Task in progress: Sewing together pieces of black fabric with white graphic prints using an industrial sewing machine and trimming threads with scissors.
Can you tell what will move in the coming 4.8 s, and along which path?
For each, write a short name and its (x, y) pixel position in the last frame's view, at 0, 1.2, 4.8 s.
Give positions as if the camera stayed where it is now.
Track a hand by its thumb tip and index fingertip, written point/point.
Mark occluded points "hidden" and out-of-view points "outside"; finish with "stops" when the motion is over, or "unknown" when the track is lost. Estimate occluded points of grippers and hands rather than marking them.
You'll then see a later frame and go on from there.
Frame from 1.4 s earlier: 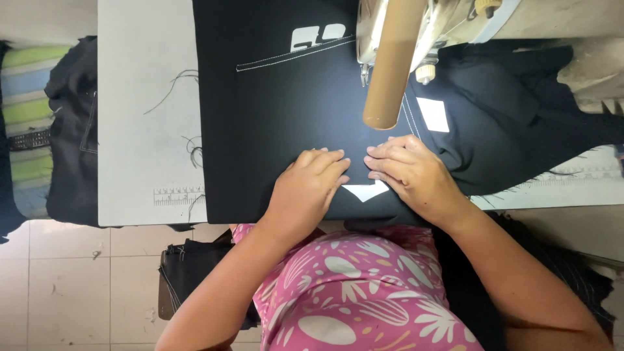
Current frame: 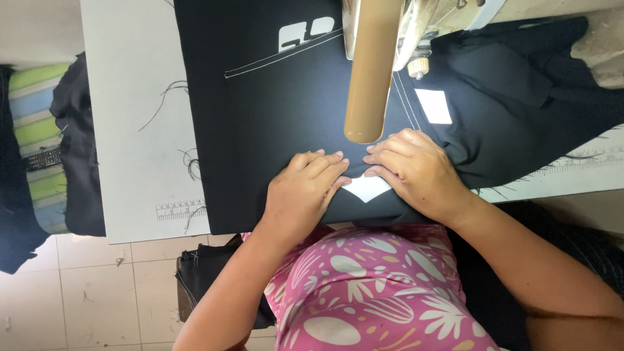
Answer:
black garment with white prints and pocket: (312, 122) (315, 113) (294, 49)
left hand: (344, 178)/(343, 165) (329, 178)/(362, 169) (337, 93)/(360, 67)
right hand: (366, 166)/(366, 161) (424, 176)/(416, 144) outside

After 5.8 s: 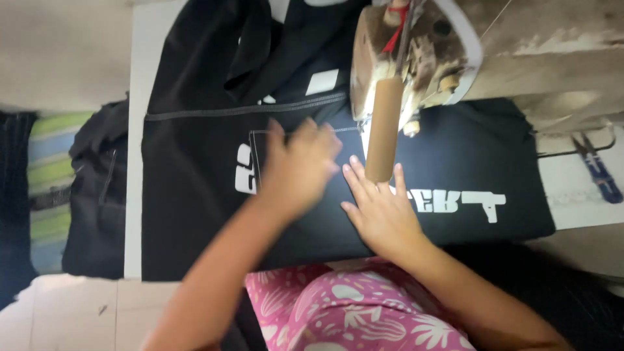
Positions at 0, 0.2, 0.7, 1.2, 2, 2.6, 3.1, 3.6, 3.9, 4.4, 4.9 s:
black garment with white prints and pocket: (302, 156) (312, 169) (310, 167) (310, 166) (307, 170) (305, 169) (300, 170) (309, 157) stops
left hand: (330, 171)/(333, 145) (291, 170)/(282, 139) (268, 142)/(272, 118) (269, 137)/(273, 112) (344, 162)/(350, 135) (349, 180)/(363, 154) (284, 145)/(293, 119) (283, 135)/(290, 110) (284, 134)/(287, 110) (357, 188)/(357, 150) (360, 190)/(360, 154)
right hand: (348, 197)/(348, 168) (356, 207)/(352, 173) (356, 209)/(353, 173) (374, 191)/(376, 163) (358, 183)/(356, 166) (371, 217)/(365, 203) (373, 212)/(366, 200) (371, 201)/(365, 191) (372, 198)/(365, 188) (364, 216)/(384, 214) (364, 216)/(381, 216)

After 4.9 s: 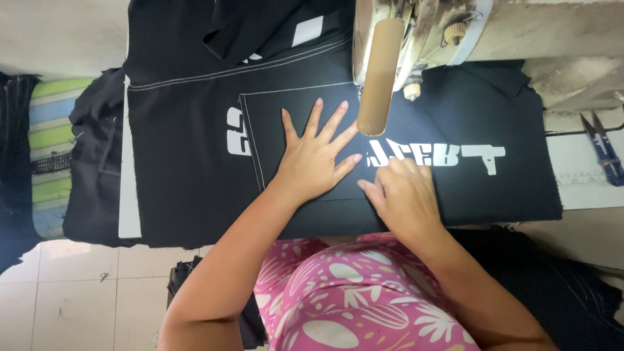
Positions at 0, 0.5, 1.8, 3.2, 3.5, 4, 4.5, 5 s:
black garment with white prints and pocket: (305, 125) (304, 123) (304, 99) stops
left hand: (358, 159)/(360, 123) (274, 135)/(274, 103) (342, 145)/(361, 118) (359, 149)/(344, 156) (363, 145)/(355, 151) (355, 159)/(345, 152) (343, 164)/(343, 147) (286, 187)/(289, 143)
right hand: (360, 187)/(378, 187) (369, 193)/(365, 184) (379, 157)/(373, 150) (364, 147)/(371, 147) (365, 144)/(368, 144) (366, 149)/(368, 147) (368, 152)/(366, 146) (367, 152)/(363, 147)

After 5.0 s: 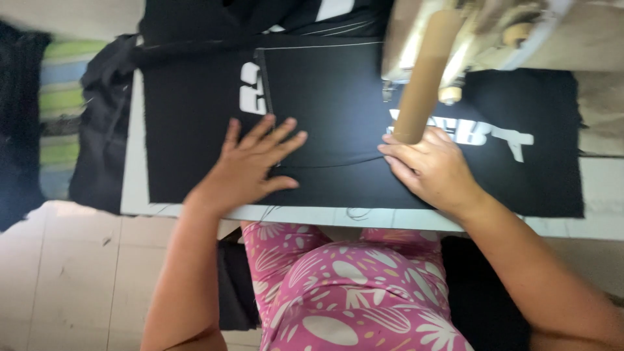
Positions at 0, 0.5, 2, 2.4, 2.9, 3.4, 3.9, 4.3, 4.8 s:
left hand: (296, 182)/(304, 136) (372, 170)/(370, 153) (371, 140)/(361, 143) (374, 137)/(366, 146) (372, 159)/(360, 146) (356, 155)/(359, 147) (307, 163)/(320, 154) (353, 155)/(375, 149) (352, 155)/(375, 153)
right hand: (386, 155)/(383, 150) (386, 156)/(384, 153) (384, 141)/(392, 141) (387, 138)/(390, 138) (387, 146)/(391, 144) (385, 155)/(383, 148) (388, 163)/(383, 153) (400, 161)/(387, 152) (411, 162)/(394, 153)

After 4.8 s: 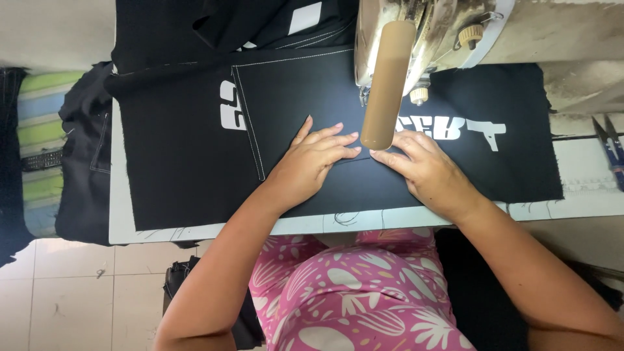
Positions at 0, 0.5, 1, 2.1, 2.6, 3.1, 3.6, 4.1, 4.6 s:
left hand: (336, 160)/(359, 156) (338, 159)/(356, 154) (338, 160)/(355, 153) (345, 168)/(347, 157) (321, 166)/(335, 157) (329, 164)/(358, 155) (269, 93)/(264, 58) (339, 164)/(360, 157) (336, 161)/(362, 159)
right hand: (395, 160)/(378, 153) (396, 156)/(380, 154) (392, 154)/(386, 151) (379, 164)/(367, 158) (371, 166)/(368, 158) (386, 172)/(368, 150) (401, 185)/(363, 155) (400, 165)/(383, 149) (396, 171)/(376, 163)

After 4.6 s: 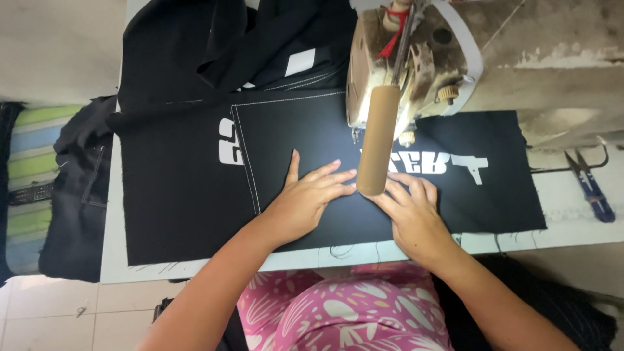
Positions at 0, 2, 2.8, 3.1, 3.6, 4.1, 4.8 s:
black garment with white prints and pocket: (300, 137) (294, 98) (276, 181) stops
left hand: (329, 195)/(354, 193) (284, 71)/(290, 50) (225, 228)/(183, 223) (337, 179)/(331, 147) (342, 174)/(349, 145) (339, 172)/(346, 146) (352, 189)/(354, 154)
right hand: (387, 204)/(367, 196) (511, 157)/(499, 150) (372, 227)/(382, 234) (354, 227)/(376, 207) (360, 242)/(355, 227) (353, 233)/(355, 228) (363, 236)/(354, 211)

